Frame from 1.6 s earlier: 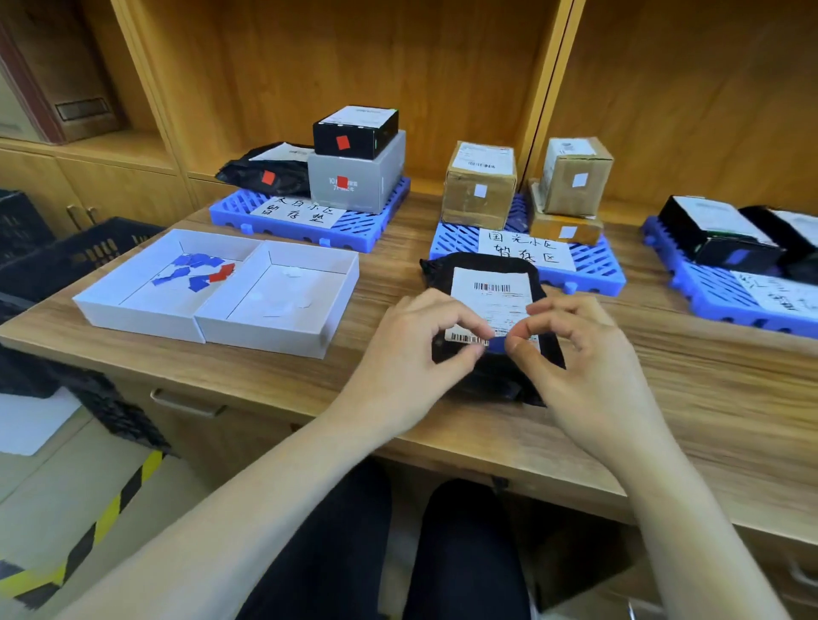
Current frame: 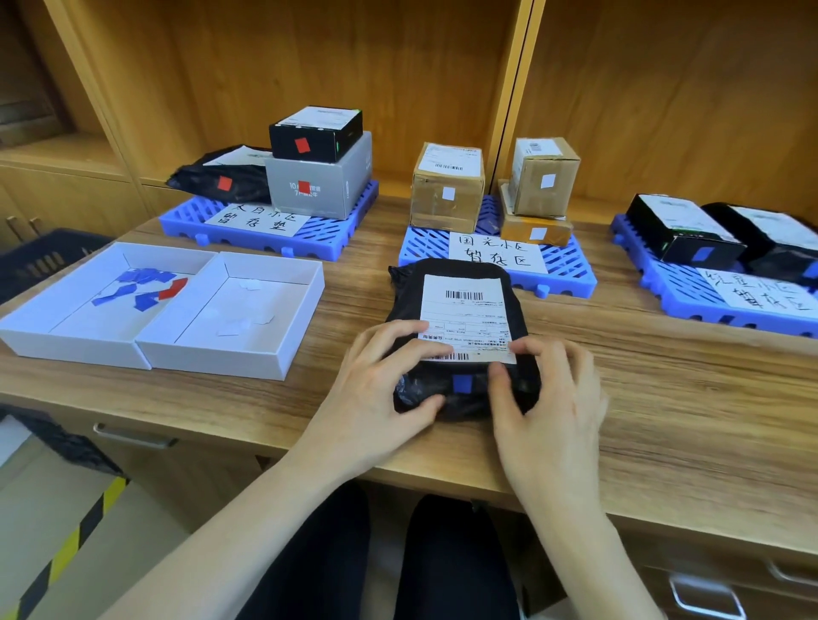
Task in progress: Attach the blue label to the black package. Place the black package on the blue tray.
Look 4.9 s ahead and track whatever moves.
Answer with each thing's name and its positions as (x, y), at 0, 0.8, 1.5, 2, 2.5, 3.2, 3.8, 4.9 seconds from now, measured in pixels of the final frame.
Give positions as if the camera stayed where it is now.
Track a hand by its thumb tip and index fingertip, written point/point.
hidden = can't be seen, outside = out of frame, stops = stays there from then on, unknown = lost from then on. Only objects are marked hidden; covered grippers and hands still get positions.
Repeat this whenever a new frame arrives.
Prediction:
small blue label: (461, 384) (464, 390) hidden hidden hidden outside (740, 209) hidden
black plastic package with white shipping label: (461, 335) (465, 333) (498, 208) outside outside outside (744, 154) (765, 120)
left hand: (436, 392)/(444, 345) (415, 343)/(418, 309) unknown
right hand: (502, 367)/(516, 346) (511, 357)/(509, 320) (550, 265)/(548, 203) (640, 58)/outside outside outside (775, 188)/(771, 170) (707, 131)/(694, 116)

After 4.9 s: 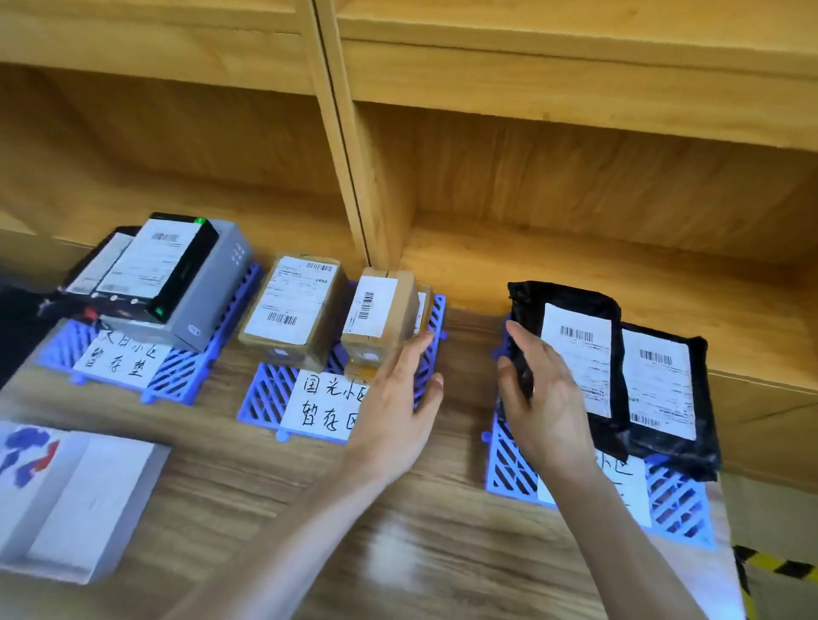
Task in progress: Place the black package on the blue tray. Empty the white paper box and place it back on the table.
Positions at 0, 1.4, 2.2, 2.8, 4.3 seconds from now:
shallow white paper box: (87, 506) (87, 506) (116, 494) (107, 462) (411, 497)
left hand: (437, 373)/(435, 329) (33, 571)/outside (57, 582)/(23, 577) outside (266, 581)/(262, 495)
right hand: (507, 363)/(511, 324) (84, 459)/(90, 430) (139, 456)/(131, 447) (153, 450)/(133, 434) outside

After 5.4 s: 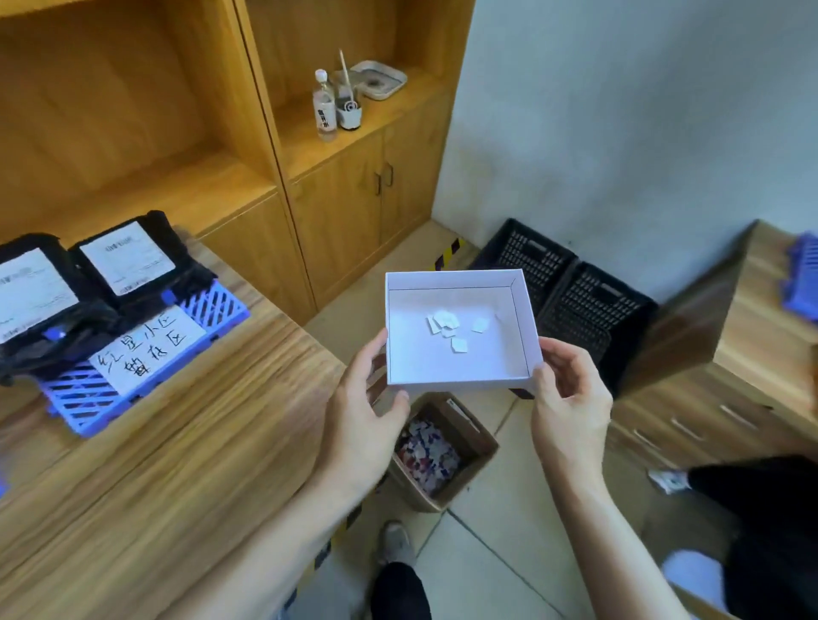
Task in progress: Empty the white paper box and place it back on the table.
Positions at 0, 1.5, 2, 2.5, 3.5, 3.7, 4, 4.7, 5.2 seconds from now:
shallow white paper box: (461, 331) (447, 420) (449, 427) (459, 428) (396, 361) (330, 356) (173, 409) outside outside
left hand: (401, 398)/(392, 332) (425, 423)/(419, 416) (417, 420)/(425, 420) (424, 427)/(424, 426) (349, 426)/(326, 374) (278, 439)/(250, 389) (133, 526)/(98, 480) outside outside
right hand: (543, 367)/(537, 347) (479, 404)/(480, 404) (477, 404)/(481, 396) (494, 413)/(499, 408) (462, 361)/(455, 339) (406, 340)/(394, 319) (279, 350)/(260, 335) outside outside

